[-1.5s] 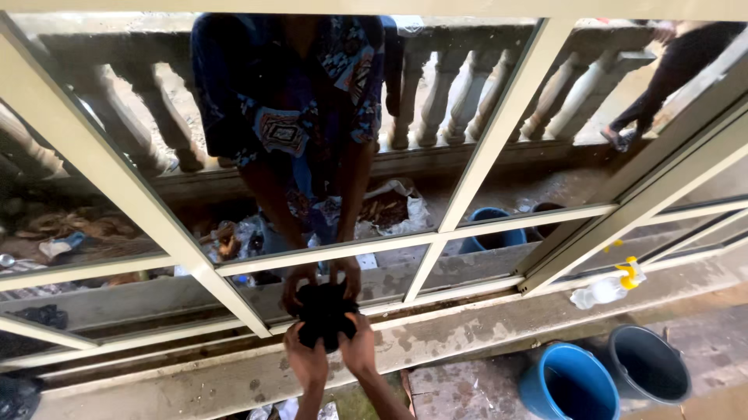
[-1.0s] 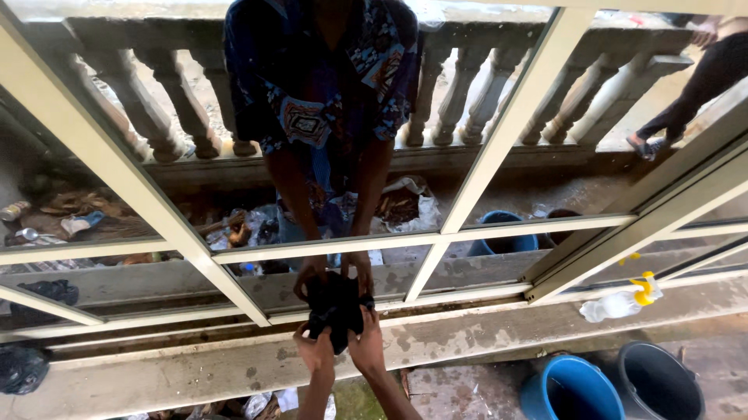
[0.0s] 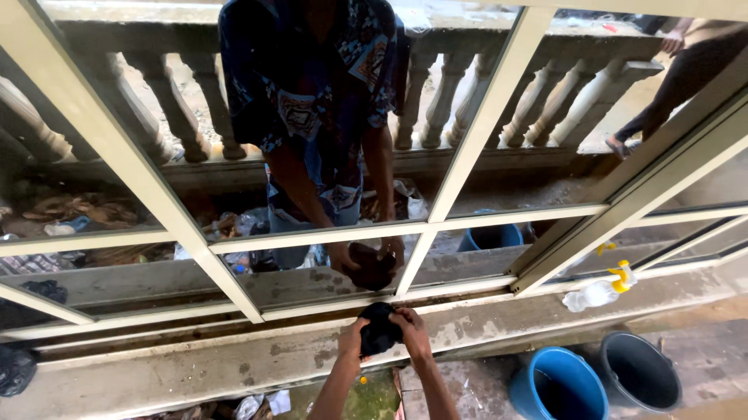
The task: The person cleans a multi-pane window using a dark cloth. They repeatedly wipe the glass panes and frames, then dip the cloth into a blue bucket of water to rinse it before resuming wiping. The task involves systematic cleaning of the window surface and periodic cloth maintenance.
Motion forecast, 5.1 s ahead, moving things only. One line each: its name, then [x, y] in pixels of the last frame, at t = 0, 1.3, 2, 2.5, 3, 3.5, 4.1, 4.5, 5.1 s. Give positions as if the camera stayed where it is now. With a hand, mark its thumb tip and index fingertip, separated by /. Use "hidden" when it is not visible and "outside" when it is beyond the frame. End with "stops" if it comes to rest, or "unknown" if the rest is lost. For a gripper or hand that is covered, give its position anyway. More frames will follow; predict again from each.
dark cloth: [378, 328] [385, 321] [359, 311] [353, 319] [360, 312] [312, 314] [276, 291] [269, 280] [403, 260]
left hand: [366, 318]/[368, 328] [371, 314]/[367, 333] [347, 308]/[349, 324] [332, 314]/[336, 333] [344, 308]/[340, 330] [290, 312]/[292, 337] [254, 292]/[260, 297] [247, 276]/[251, 277] [396, 260]/[393, 259]
right hand: [393, 318]/[395, 313] [407, 314]/[419, 304] [361, 318]/[382, 300] [378, 311]/[393, 296] [371, 309]/[401, 292] [321, 321]/[338, 300] [276, 321]/[305, 284] [273, 302]/[301, 262] [403, 282]/[427, 248]

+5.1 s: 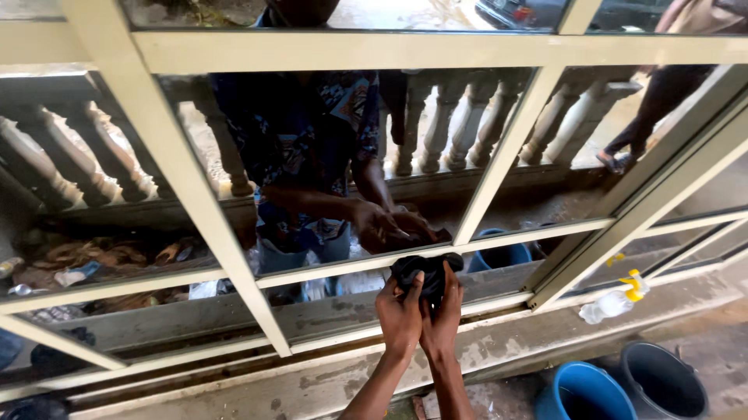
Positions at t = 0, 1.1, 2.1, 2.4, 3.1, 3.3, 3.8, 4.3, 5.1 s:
dark cloth: [425, 275] [403, 319] [328, 313] [339, 295] [344, 325] [343, 329] [368, 282] [355, 293] [350, 329]
left hand: [420, 276]/[416, 276] [405, 323]/[393, 327] [312, 321]/[301, 324] [320, 302]/[307, 298] [332, 341]/[323, 341] [332, 345]/[322, 338] [348, 302]/[335, 280] [338, 313]/[324, 299] [341, 331]/[323, 347]
right hand: [427, 297]/[447, 262] [404, 334]/[416, 315] [340, 329]/[354, 302] [349, 315]/[372, 282] [356, 337]/[371, 323] [357, 337]/[366, 324] [379, 298]/[401, 271] [368, 308]/[390, 275] [364, 338]/[365, 325]

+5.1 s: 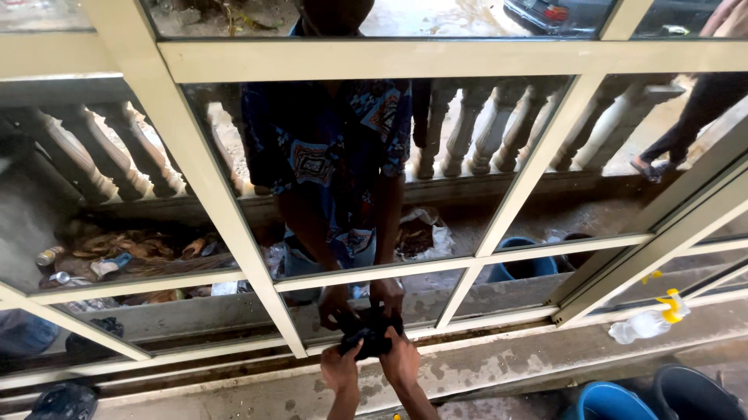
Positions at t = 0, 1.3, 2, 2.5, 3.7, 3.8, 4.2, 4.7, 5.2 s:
dark cloth: [370, 337] [419, 322] [384, 338] [390, 308] [435, 331] [438, 328] [431, 323] [429, 299] [436, 297]
left hand: [361, 339]/[342, 354] [410, 325]/[395, 332] [369, 343]/[357, 352] [375, 310]/[359, 303] [409, 363]/[397, 343] [408, 362]/[399, 338] [412, 364]/[411, 338] [411, 327]/[408, 305] [426, 316]/[423, 293]
right hand: [384, 348]/[386, 334] [424, 339]/[437, 314] [385, 353]/[400, 332] [391, 322]/[410, 297] [454, 340]/[467, 321] [456, 342]/[477, 318] [455, 343]/[458, 314] [434, 330]/[452, 291] [428, 313]/[472, 284]

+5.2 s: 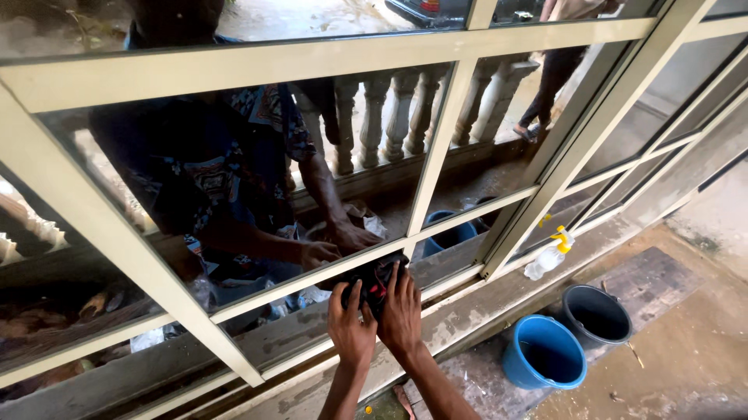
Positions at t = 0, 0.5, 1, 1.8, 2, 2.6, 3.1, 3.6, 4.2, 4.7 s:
dark cloth: [370, 283] [351, 321] [325, 373] outside outside outside [579, 397] [582, 376] [555, 366] [540, 369]
left hand: [364, 303]/[357, 282] [348, 334]/[343, 318] [336, 382]/[323, 363] outside/[426, 412] outside/[461, 418] outside/[524, 411] [563, 396]/[538, 384] [572, 372]/[552, 377] [551, 361]/[533, 360] [539, 359]/[532, 360]
right hand: [366, 301]/[401, 263] [342, 333]/[341, 326] [324, 395]/[316, 368] outside outside outside/[580, 419] [594, 415]/[601, 400] [596, 381]/[602, 375] [565, 365]/[569, 362] [538, 365]/[537, 364]

